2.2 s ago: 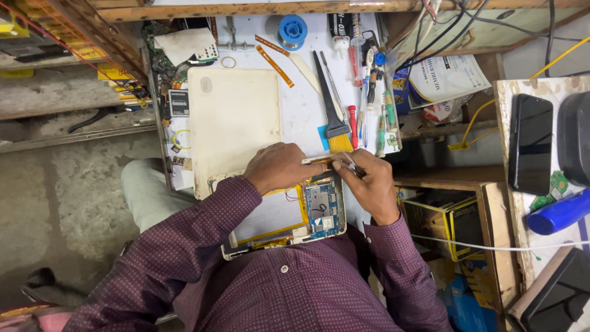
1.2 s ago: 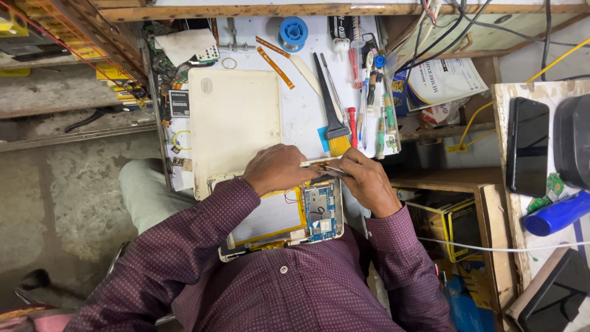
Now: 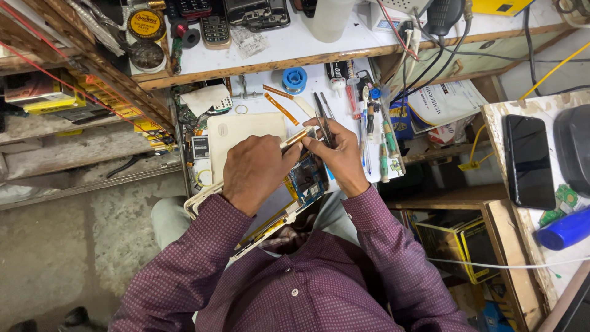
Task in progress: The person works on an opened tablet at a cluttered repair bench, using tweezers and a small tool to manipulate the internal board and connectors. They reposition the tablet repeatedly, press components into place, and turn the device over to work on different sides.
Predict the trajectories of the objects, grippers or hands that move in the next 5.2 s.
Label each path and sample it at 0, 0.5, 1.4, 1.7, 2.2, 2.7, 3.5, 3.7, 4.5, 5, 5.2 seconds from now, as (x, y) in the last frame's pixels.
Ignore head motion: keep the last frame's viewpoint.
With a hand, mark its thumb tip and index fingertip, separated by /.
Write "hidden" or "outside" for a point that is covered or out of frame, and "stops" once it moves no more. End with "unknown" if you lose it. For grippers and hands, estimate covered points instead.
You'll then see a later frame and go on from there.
metal tweezers: (326, 132) (326, 130) (323, 126) (324, 125) (322, 146) (305, 137) (295, 130) (300, 131) (326, 133) (319, 139) (317, 136)
right hand: (306, 141)/(305, 126) (306, 141)/(305, 126) (306, 140)/(304, 126) (309, 140)/(305, 125) (315, 146)/(316, 138) (313, 142)/(314, 133) (304, 138)/(308, 129) (306, 137)/(309, 128) (315, 143)/(318, 141) (307, 139)/(318, 133) (304, 136)/(315, 134)

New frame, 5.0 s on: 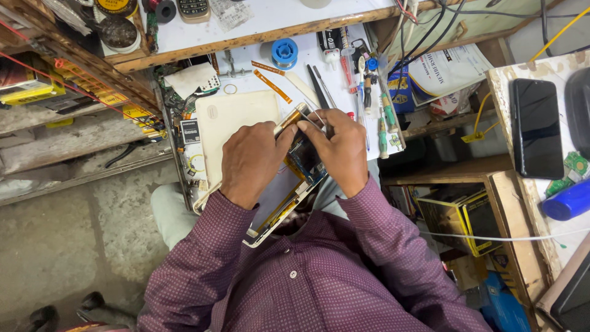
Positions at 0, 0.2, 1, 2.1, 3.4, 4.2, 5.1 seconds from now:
opened white tablet: (273, 179) (272, 180) (271, 179) (272, 189) (272, 192) (280, 186) (293, 182)
metal tweezers: (316, 123) (314, 120) (305, 122) (329, 127) (321, 132) (335, 109) (304, 126)
left hand: (293, 130)/(273, 143) (293, 129)/(274, 144) (290, 128)/(274, 143) (299, 139)/(276, 153) (293, 143)/(271, 159) (283, 136)/(265, 155) (284, 132)/(269, 157)
right hand: (304, 124)/(315, 117) (301, 121)/(312, 118) (303, 125)/(308, 116) (320, 130)/(321, 129) (309, 133)/(312, 128) (324, 122)/(323, 111) (301, 129)/(303, 113)

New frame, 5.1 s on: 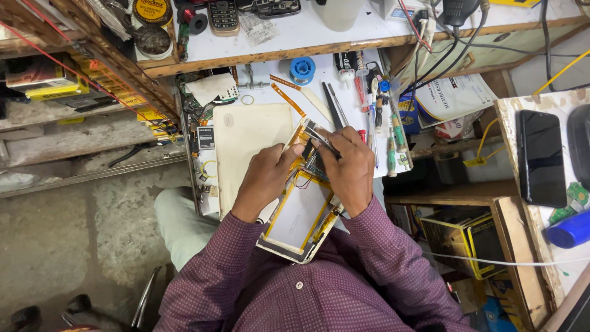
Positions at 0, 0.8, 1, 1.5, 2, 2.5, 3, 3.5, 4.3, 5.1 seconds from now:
opened white tablet: (306, 194) (306, 194) (304, 194) (308, 196) (309, 184) (352, 193) (354, 198) stops
metal tweezers: (322, 140) (342, 127) (342, 145) (338, 140) (378, 125) (381, 111) (377, 116) (371, 114) stops
left hand: (301, 145)/(283, 168) (297, 146)/(282, 170) (295, 147)/(280, 172) (302, 149)/(287, 171) (287, 138)/(283, 159) (301, 167)/(323, 168) (294, 162)/(300, 146) (295, 160)/(297, 153) (294, 166)/(291, 161) (303, 170)/(293, 168)
right hand: (319, 143)/(322, 129) (339, 139)/(341, 125) (340, 152)/(344, 139) (336, 148)/(341, 138) (363, 128)/(368, 122) (371, 122)/(360, 115) (368, 129)/(355, 125) (360, 125)/(348, 123) stops

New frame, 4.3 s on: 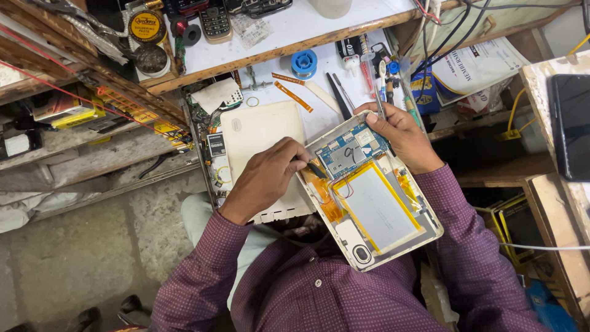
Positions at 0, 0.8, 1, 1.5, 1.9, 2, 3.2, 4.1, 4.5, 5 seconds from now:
left hand: (304, 164)/(300, 159) (315, 166)/(305, 165) (314, 166)/(306, 166) (306, 166)/(304, 161) (304, 174)/(302, 169) (304, 176)/(302, 170) (293, 176)/(298, 171) (307, 172)/(310, 163) (312, 172)/(316, 151) (317, 167)/(321, 153)

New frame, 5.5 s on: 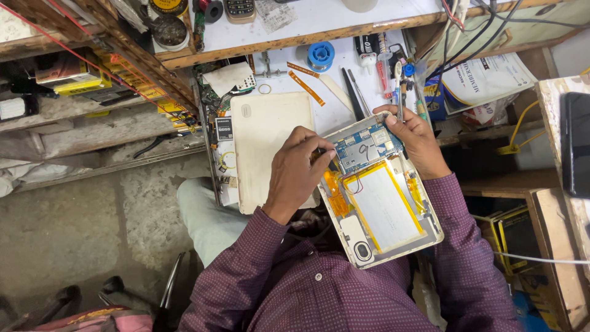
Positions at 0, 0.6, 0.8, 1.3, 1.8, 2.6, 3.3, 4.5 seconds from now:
opened white tablet: (372, 190) (373, 189) (374, 181) (307, 179) (310, 207) (314, 213) (307, 183) (328, 178)
metal tweezers: (399, 103) (399, 101) (416, 95) (423, 146) (347, 178) (341, 178) (417, 142) (383, 164)
left hand: (332, 153)/(329, 147) (324, 155)/(307, 125) (326, 162)/(303, 143) (294, 148)/(300, 127) (310, 170)/(318, 153) (313, 176)/(325, 159) (288, 154)/(293, 139) (295, 171)/(289, 157)
right hand: (389, 118)/(376, 113) (390, 117)/(377, 112) (400, 108)/(389, 103) (400, 143)/(398, 138) (347, 179)/(340, 168) (342, 187)/(342, 172) (394, 143)/(395, 141) (364, 171)/(368, 148)

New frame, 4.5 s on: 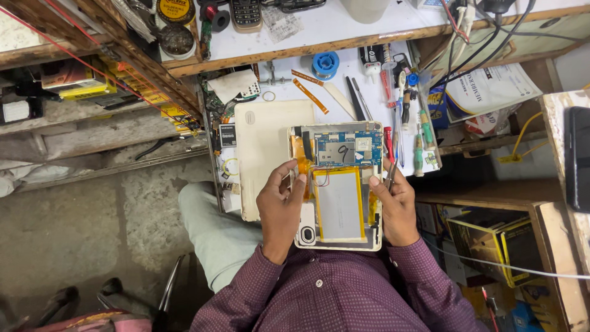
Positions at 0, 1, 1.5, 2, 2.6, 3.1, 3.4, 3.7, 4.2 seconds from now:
opened white tablet: (336, 186) (332, 193) (334, 190) (330, 183) (335, 169) (331, 159) (329, 157) (319, 154) (316, 156)
metal tweezers: (391, 173) (386, 183) (388, 179) (386, 171) (389, 149) (385, 136) (374, 134) (367, 133) (365, 141)
left hand: (302, 179)/(296, 164) (297, 174)/(297, 173) (296, 168)/(299, 166) (307, 146)/(287, 156) (296, 134)/(293, 134) (288, 122)/(286, 123) (286, 120)/(284, 122) (280, 115)/(278, 117) (280, 117)/(267, 107)
right hand: (372, 180)/(376, 156) (367, 189)/(373, 165) (370, 184)/(374, 160) (367, 177)/(371, 152) (372, 157)/(371, 133) (369, 144)/(365, 122) (363, 141)/(357, 125) (355, 139)/(346, 134) (354, 142)/(344, 139)

